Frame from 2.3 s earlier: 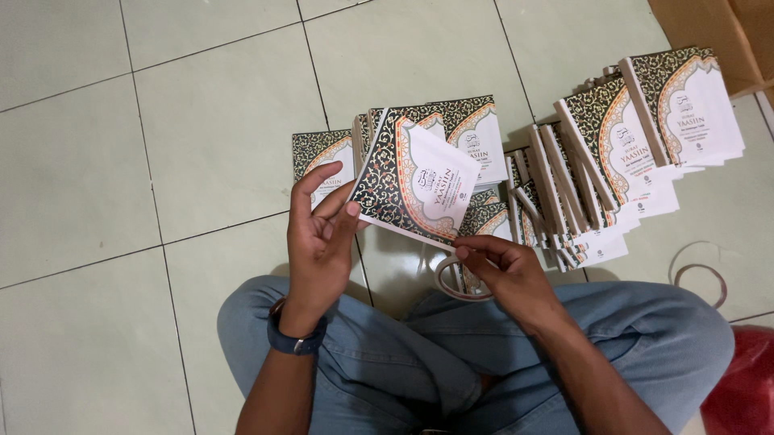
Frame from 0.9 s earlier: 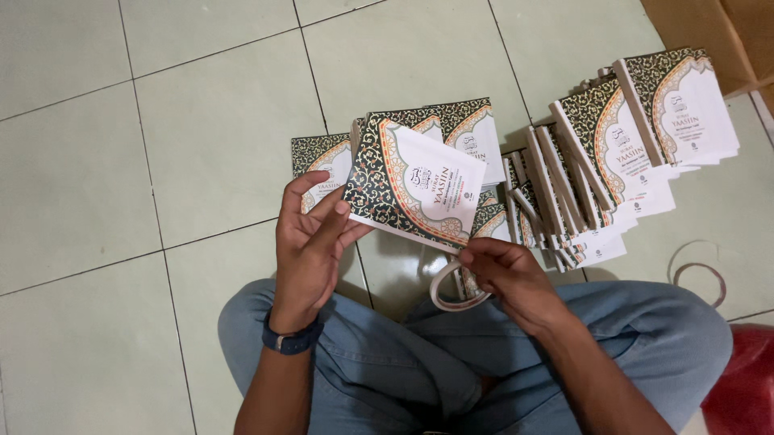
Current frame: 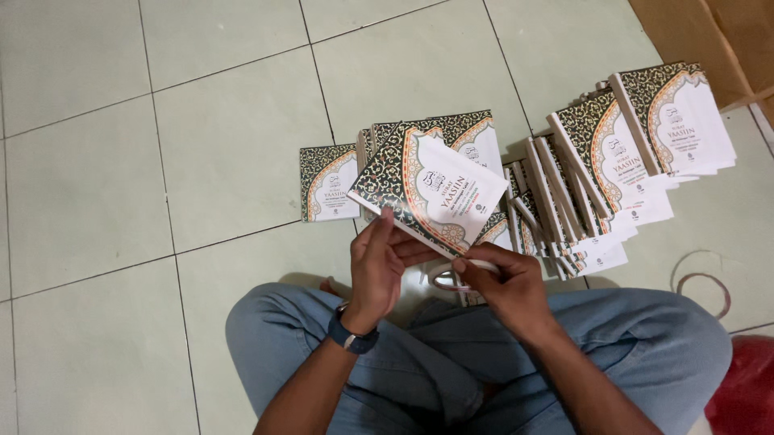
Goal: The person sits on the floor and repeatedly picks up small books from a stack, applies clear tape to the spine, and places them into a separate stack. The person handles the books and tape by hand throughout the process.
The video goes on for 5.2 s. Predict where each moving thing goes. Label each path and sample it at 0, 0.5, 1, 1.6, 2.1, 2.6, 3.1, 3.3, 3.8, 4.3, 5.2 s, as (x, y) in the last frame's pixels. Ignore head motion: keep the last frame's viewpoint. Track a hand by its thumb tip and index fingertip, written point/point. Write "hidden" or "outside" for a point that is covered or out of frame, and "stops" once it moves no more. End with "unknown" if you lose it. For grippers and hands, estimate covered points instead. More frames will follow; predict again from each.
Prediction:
small Yaasiin booklet with patterned cover: (428, 193) (428, 197) (411, 189) (406, 206) (483, 261) (474, 256) stops
small Yaasiin booklet with patterned cover: (330, 182) (330, 182) (330, 182) (330, 182) (330, 182) (334, 185) (310, 190) (303, 172) (371, 155) (451, 346) (451, 346)
thin white tape roll: (466, 277) (470, 276) (485, 263) (493, 262) (553, 226) (516, 236) (494, 236) (492, 244) (506, 319) (451, 395) (474, 268)
left hand: (387, 212)/(412, 222) (355, 199)/(411, 222) (462, 250)/(437, 212) (462, 252)/(433, 218) (482, 315)/(469, 289) (332, 168)/(310, 160) (301, 199)/(277, 198) (280, 172)/(281, 173) (314, 214)/(271, 175) (453, 433)/(461, 344) (473, 275)/(485, 261)
right hand: (458, 262)/(458, 257) (463, 264)/(462, 261) (470, 263)/(461, 242) (486, 236)/(482, 234) (559, 211)/(560, 205) (515, 224)/(510, 212) (486, 230)/(482, 216) (487, 233)/(476, 219) (494, 309)/(487, 266) outside/(450, 349) (499, 266)/(463, 249)

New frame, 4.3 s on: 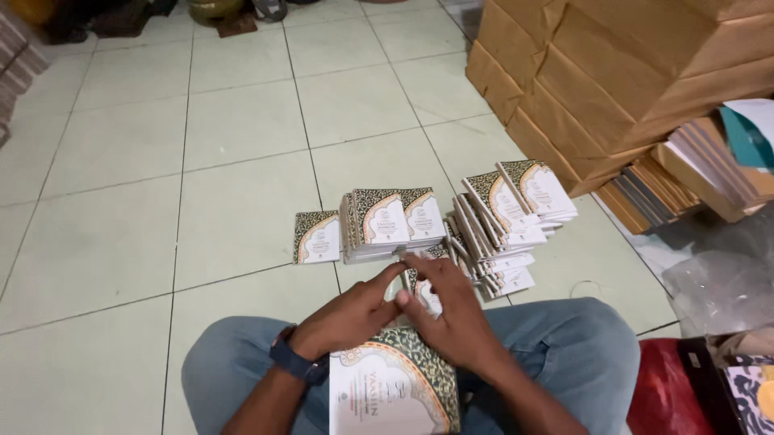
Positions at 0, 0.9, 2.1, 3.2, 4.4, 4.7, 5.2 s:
small Yaasiin booklet with patterned cover: (394, 387) (394, 387) (394, 387) (410, 265) (427, 280) stops
thin white tape roll: (408, 280) (422, 245) (428, 257) (445, 252) (437, 258) stops
left hand: (409, 296)/(413, 266) (421, 245)/(428, 243) (416, 260)/(420, 255) (387, 244)/(391, 239) (401, 253)/(404, 251) stops
right hand: (407, 292)/(406, 253) (436, 239)/(415, 239) (423, 262)/(421, 255) (434, 262)/(435, 259) (400, 284)/(405, 281) stops

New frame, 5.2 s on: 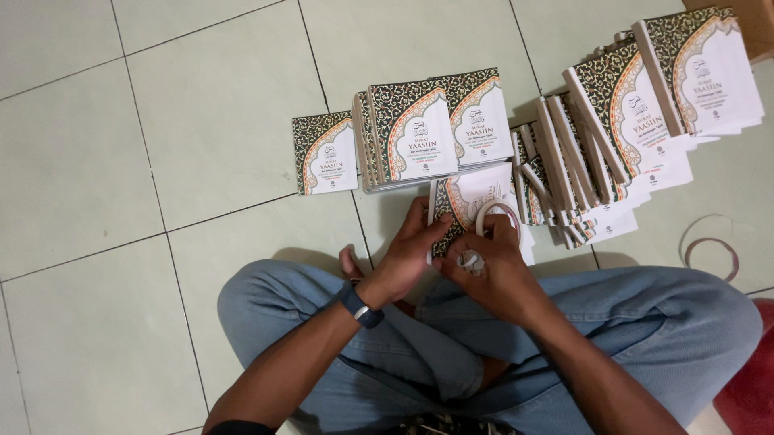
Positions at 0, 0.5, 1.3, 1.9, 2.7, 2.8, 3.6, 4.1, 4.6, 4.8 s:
small Yaasiin booklet with patterned cover: (470, 210) (470, 207) (473, 206) (486, 203) (478, 198) (481, 196) (421, 165) stops
thin white tape roll: (497, 224) (500, 224) (495, 229) (495, 234) (492, 233) (493, 235) (482, 262) (484, 279) (481, 274) (481, 274)
left hand: (447, 213)/(450, 199) (441, 210)/(443, 201) (456, 240)/(461, 194) (464, 240)/(467, 198) (446, 226)/(452, 187) (444, 226)/(451, 187) (357, 192)/(347, 164) stops
right hand: (437, 259)/(448, 252) (440, 257)/(451, 251) (449, 253)/(453, 253) (466, 235)/(458, 236) (456, 236)/(454, 230) (457, 237)/(453, 232) (462, 252)/(461, 276) (462, 239)/(448, 242) (462, 239)/(450, 234) (461, 240)/(450, 234)

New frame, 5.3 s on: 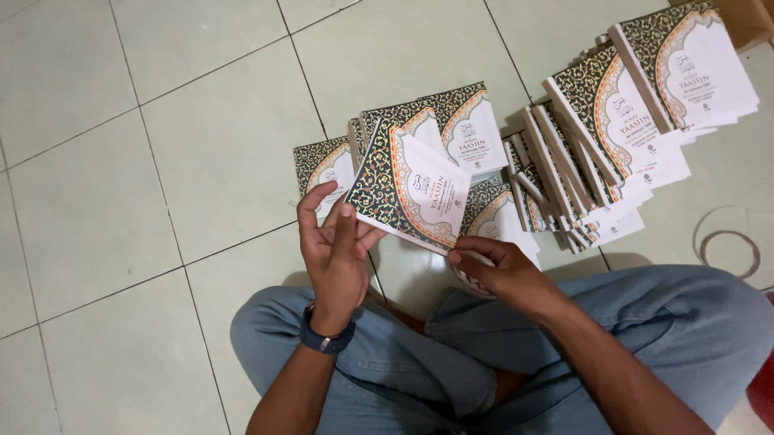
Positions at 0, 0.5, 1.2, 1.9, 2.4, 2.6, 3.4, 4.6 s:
small Yaasiin booklet with patterned cover: (409, 191) (420, 191) (423, 187) (414, 185) (415, 187) (408, 192) (479, 223) (479, 223)
thin white tape roll: (476, 277) (480, 249) (484, 245) (488, 243) (514, 213) (568, 193) (476, 256) (462, 245)
left hand: (343, 211)/(329, 189) (388, 214)/(351, 177) (368, 208)/(362, 176) (458, 245)/(439, 225) (455, 240)/(433, 223) (446, 251)/(425, 232) (474, 251)/(450, 198) (452, 235)/(456, 224)
right hand: (460, 256)/(450, 249) (461, 261)/(459, 251) (459, 260)/(458, 252) (459, 251)/(455, 245) (471, 242)/(466, 238) (525, 209)/(523, 200) (464, 269)/(454, 230) (469, 247)/(467, 247)

